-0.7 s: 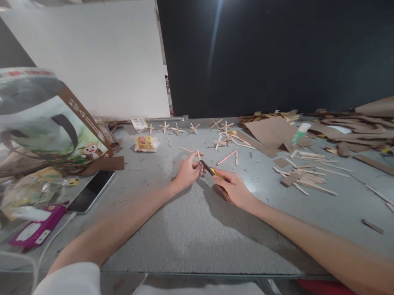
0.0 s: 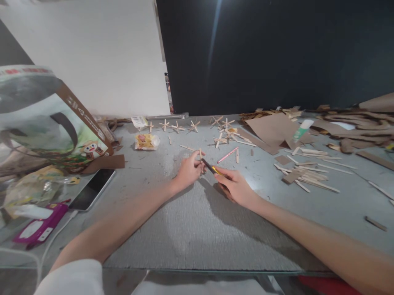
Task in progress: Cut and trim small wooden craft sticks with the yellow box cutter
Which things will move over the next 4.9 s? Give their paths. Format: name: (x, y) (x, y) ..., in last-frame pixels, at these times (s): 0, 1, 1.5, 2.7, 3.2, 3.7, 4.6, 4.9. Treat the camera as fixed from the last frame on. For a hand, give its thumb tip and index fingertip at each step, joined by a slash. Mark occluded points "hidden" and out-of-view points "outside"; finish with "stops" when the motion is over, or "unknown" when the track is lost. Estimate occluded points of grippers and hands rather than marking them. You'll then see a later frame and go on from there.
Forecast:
yellow and black box cutter: (214, 170) (213, 170) (213, 170) (217, 173) (216, 175) (234, 158) (225, 161) (222, 162)
small wooden craft stick: (201, 157) (200, 156) (200, 155) (205, 159) (205, 160) (211, 167) (212, 166) (199, 156)
left hand: (206, 163)/(204, 157) (207, 163)/(204, 156) (208, 163)/(204, 155) (203, 164)/(210, 151) (203, 163)/(207, 151) (209, 171)/(214, 166) (217, 164)/(211, 169) (210, 158)/(200, 157)
right hand: (212, 174)/(205, 174) (211, 174)/(205, 175) (211, 174)/(204, 173) (210, 178)/(216, 180) (208, 182)/(211, 183) (222, 164)/(227, 163) (214, 169)/(219, 170) (217, 170)/(219, 164)

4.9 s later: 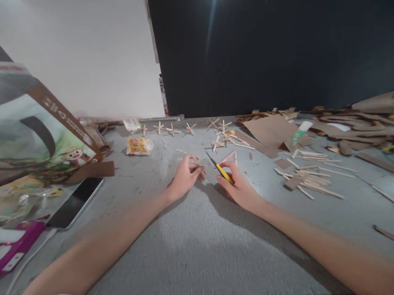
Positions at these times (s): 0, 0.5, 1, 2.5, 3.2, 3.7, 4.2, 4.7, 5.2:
yellow and black box cutter: (220, 170) (214, 175) stops
right hand: (216, 178)/(217, 171) (215, 180)/(207, 176) (215, 180)/(208, 180) (215, 180)/(207, 179) (215, 180)/(209, 180) (216, 181)/(209, 179) (215, 181)/(208, 177) (215, 182)/(208, 178) (215, 183)/(208, 181)

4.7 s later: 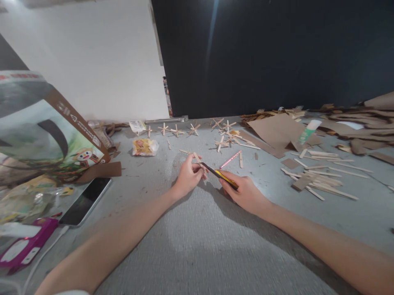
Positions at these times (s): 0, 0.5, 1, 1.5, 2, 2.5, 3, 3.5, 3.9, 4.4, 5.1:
right hand: (221, 181)/(213, 178) (221, 182)/(214, 181) (221, 181)/(213, 178) (221, 181)/(214, 179) (221, 182)/(217, 186) (220, 183)/(220, 190) (221, 184)/(216, 187) (220, 181)/(215, 184) (220, 177)/(216, 181) (220, 176)/(219, 182) (218, 178)/(214, 179)

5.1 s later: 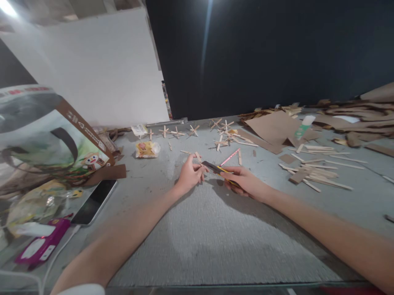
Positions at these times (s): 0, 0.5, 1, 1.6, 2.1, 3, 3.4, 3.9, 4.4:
small wooden craft stick: (199, 158) (200, 159) (199, 159) (200, 162) (203, 163) (206, 159) stops
left hand: (208, 167)/(201, 160) (209, 166)/(202, 160) (208, 167)/(202, 160) (206, 167)/(204, 162) (209, 175)/(207, 161) (212, 176)/(208, 151) (210, 174)/(209, 151) (208, 176)/(211, 153) (205, 178)/(210, 153)
right hand: (218, 174)/(215, 176) (218, 175)/(216, 178) (218, 174)/(219, 182) (219, 177)/(211, 178) (222, 177)/(215, 181) (223, 174)/(224, 184) (224, 173)/(220, 178) (224, 173)/(223, 182) (224, 173)/(222, 182)

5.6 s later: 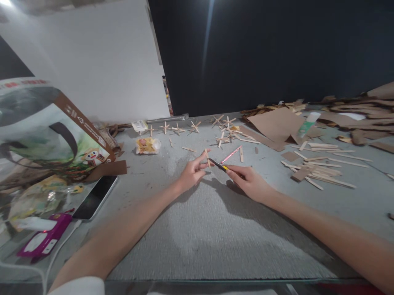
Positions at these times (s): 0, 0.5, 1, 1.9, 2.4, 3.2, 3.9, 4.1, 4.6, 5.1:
left hand: (207, 174)/(213, 150) (206, 174)/(212, 151) (203, 171)/(209, 149) (211, 162)/(203, 156) (210, 161)/(206, 153) (207, 167)/(209, 151) (204, 168)/(209, 151) stops

